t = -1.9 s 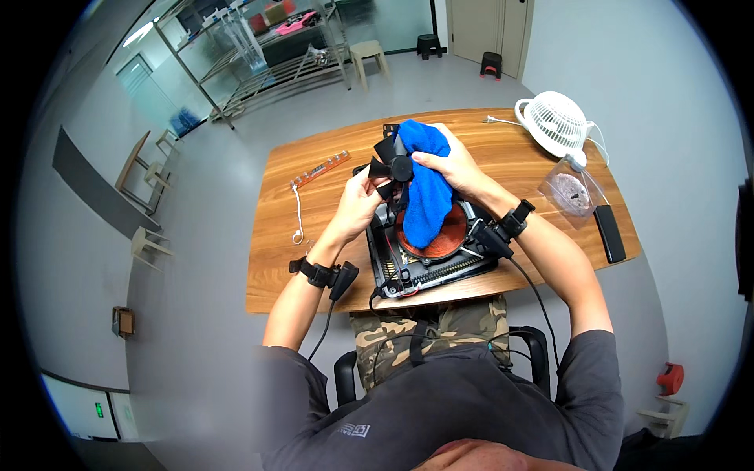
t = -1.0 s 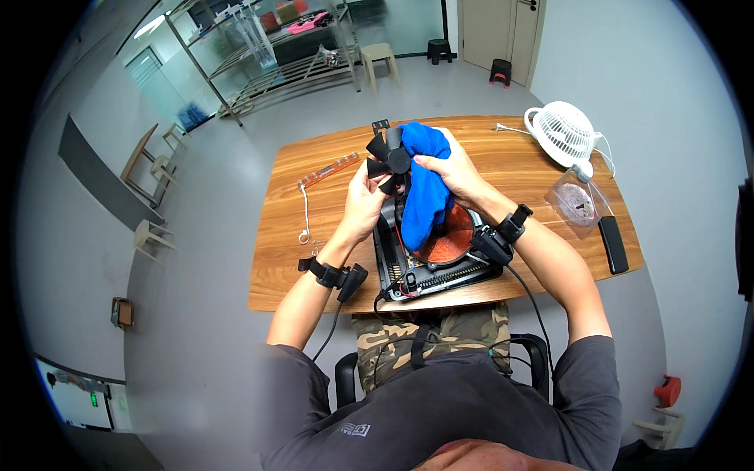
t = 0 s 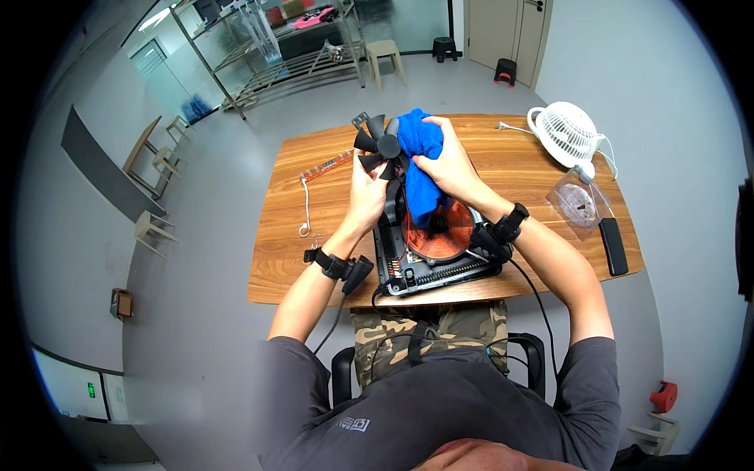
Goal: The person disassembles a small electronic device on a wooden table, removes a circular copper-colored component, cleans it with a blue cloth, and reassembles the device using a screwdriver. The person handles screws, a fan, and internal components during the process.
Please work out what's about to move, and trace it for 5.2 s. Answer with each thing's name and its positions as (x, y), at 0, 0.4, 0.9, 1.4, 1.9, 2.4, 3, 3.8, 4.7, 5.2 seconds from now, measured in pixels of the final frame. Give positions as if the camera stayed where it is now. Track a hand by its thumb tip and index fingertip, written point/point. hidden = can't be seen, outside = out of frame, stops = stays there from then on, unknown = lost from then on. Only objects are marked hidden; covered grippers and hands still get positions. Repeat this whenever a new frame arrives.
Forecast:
black cooling fan with bracket: (388, 146) (382, 140) (398, 153) (401, 153) (398, 155) (408, 161) (371, 131) (341, 106) (271, 88) (339, 119)
blue cloth: (421, 162) (416, 158) (427, 171) (429, 162) (425, 145) (423, 155) (423, 135) (385, 161) (416, 181) (522, 146)
left hand: (392, 161)/(376, 140) (395, 156)/(375, 131) (401, 169)/(389, 142) (404, 173)/(396, 141) (396, 172)/(391, 143) (397, 174)/(388, 144) (376, 133)/(365, 130) (343, 104)/(339, 107) (266, 88)/(267, 87) (335, 119)/(330, 117)
right hand: (416, 158)/(427, 120) (403, 153)/(421, 111) (414, 155)/(422, 130) (419, 146)/(428, 120) (432, 125)/(444, 104) (422, 142)/(427, 109) (424, 113)/(441, 92) (386, 157)/(408, 116) (418, 177)/(420, 133) (518, 136)/(525, 107)

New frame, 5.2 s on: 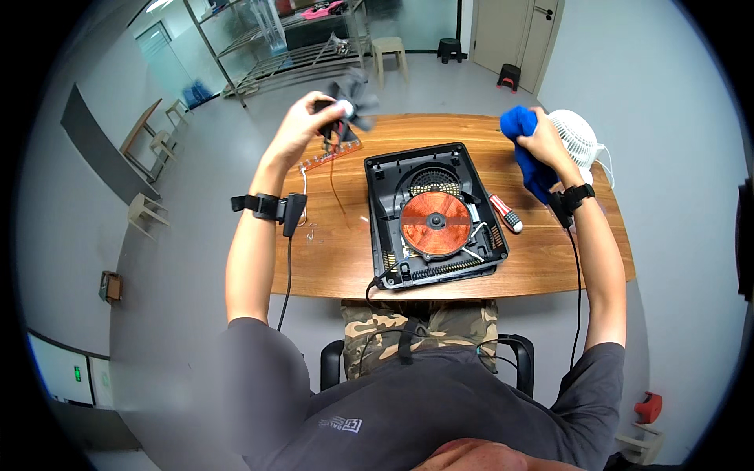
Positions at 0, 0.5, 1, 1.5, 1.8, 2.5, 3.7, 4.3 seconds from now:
black cooling fan with bracket: (345, 108) (379, 169) (408, 166) (431, 147) (436, 147) (436, 158) (437, 177) (437, 178)
blue cloth: (525, 147) (516, 189) (519, 178) stops
left hand: (341, 107)/(336, 106) (384, 170)/(377, 162) (410, 173)/(402, 164) (415, 157)/(413, 139) (404, 169)/(404, 147) (405, 175)/(403, 162) (407, 196)/(404, 184) (406, 195)/(403, 184)
right hand: (520, 139)/(529, 111) (512, 191)/(514, 161) (459, 167)/(449, 143) (458, 162)/(453, 146) (457, 162)/(455, 147) (459, 175)/(457, 158) (467, 183)/(457, 173) (466, 183)/(460, 173)

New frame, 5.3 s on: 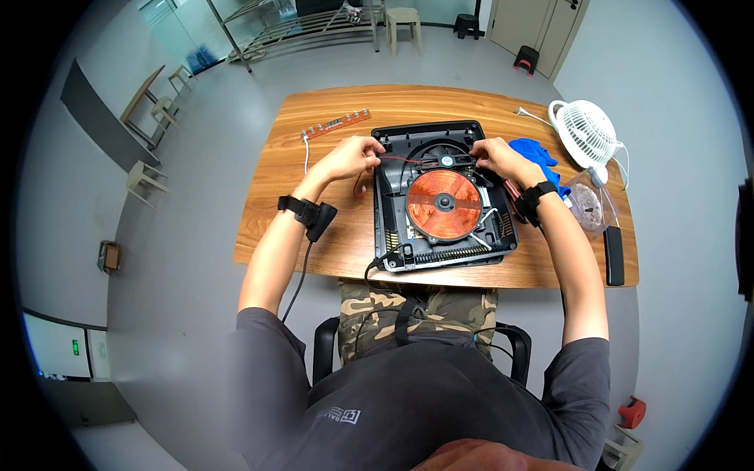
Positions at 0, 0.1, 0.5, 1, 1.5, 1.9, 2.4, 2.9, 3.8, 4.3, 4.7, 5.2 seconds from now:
left hand: (377, 159)/(382, 153) (372, 161)/(378, 155) (367, 173)/(372, 170) (370, 175)/(377, 173) (388, 201)/(396, 194) (392, 223)/(398, 220) (396, 210)/(397, 206) (398, 228)/(403, 220) (393, 238)/(395, 232) (396, 219)/(398, 213) (404, 219)/(399, 213) (401, 224)/(397, 219)
right hand: (479, 164)/(473, 154) (479, 164)/(473, 154) (466, 152)/(460, 142) (431, 177)/(419, 172) (431, 179)/(401, 170) (423, 182)/(395, 177) (420, 186)/(397, 181) (419, 187)/(397, 181) (414, 189)/(395, 181) (410, 188)/(397, 181) (412, 191)/(397, 180) (414, 193)/(394, 181)

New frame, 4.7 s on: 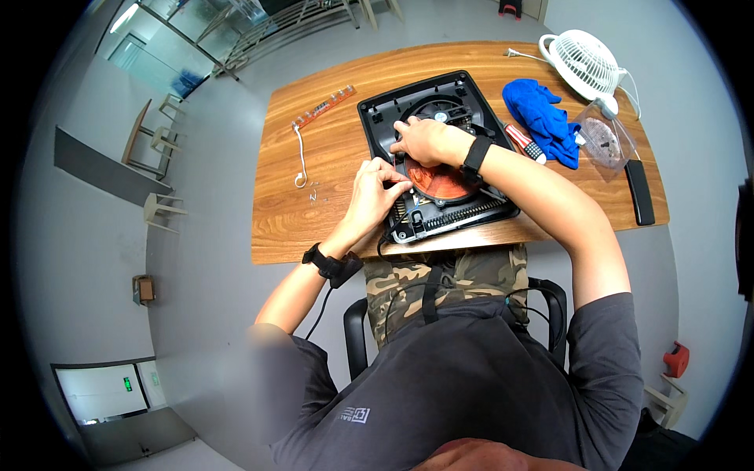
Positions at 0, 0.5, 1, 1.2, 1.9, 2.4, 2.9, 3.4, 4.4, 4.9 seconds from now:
left hand: (408, 187)/(402, 181) (407, 193)/(402, 189) (395, 203)/(395, 197) (398, 201)/(397, 195) (404, 197)/(401, 193) stops

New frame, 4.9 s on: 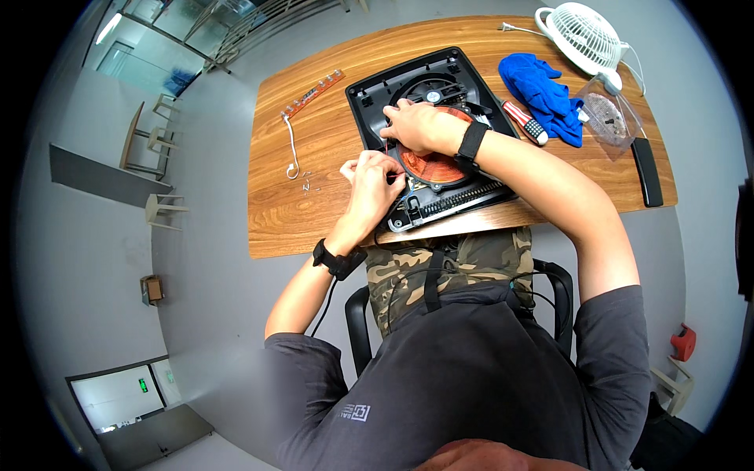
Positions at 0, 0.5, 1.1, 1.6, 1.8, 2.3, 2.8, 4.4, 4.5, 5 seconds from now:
left hand: (401, 177)/(398, 174) (403, 176)/(397, 174) (399, 179)/(393, 169) (368, 163)/(368, 157) (314, 148)/(312, 144) (295, 115)/(290, 103) (299, 119)/(298, 102) (309, 178)/(310, 174) stops
right hand: (414, 145)/(384, 134) (413, 145)/(382, 133) (408, 137)/(379, 122) (426, 120)/(402, 110) (425, 114)/(404, 109) (442, 98)/(428, 94) (500, 88)/(485, 80) (518, 132)/(524, 117) (518, 131)/(523, 117) (518, 131)/(514, 111)

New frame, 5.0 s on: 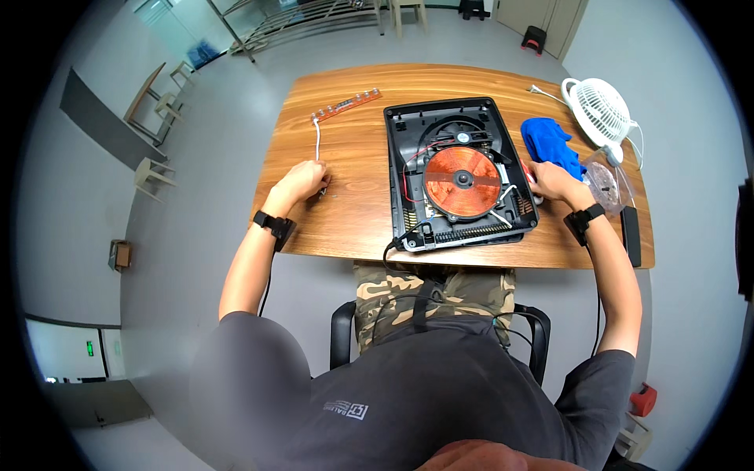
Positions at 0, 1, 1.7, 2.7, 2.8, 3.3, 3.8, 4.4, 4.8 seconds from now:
screwdriver with stars-and-stripes handle: (530, 178) (530, 178) (529, 177) (531, 162) (534, 151) (519, 117) (506, 130) (487, 134) (497, 133)
small silver screw: hidden hidden hidden hidden hidden hidden (328, 191) (360, 149) (423, 124)
left hand: (324, 181)/(322, 179) (327, 181)/(330, 176) (323, 177)/(330, 171) (315, 179)/(318, 175) (312, 183)/(314, 178) (319, 194)/(319, 187) (323, 194)/(325, 188) (355, 147)/(356, 145) (419, 121)/(423, 124)
right hand: (525, 184)/(525, 166) (522, 184)/(526, 173) (525, 184)/(528, 173) (532, 170)/(542, 166) (537, 159)/(548, 158) (532, 126)/(537, 115) (518, 138)/(524, 131) (500, 142)/(501, 135) (502, 142)/(501, 135)

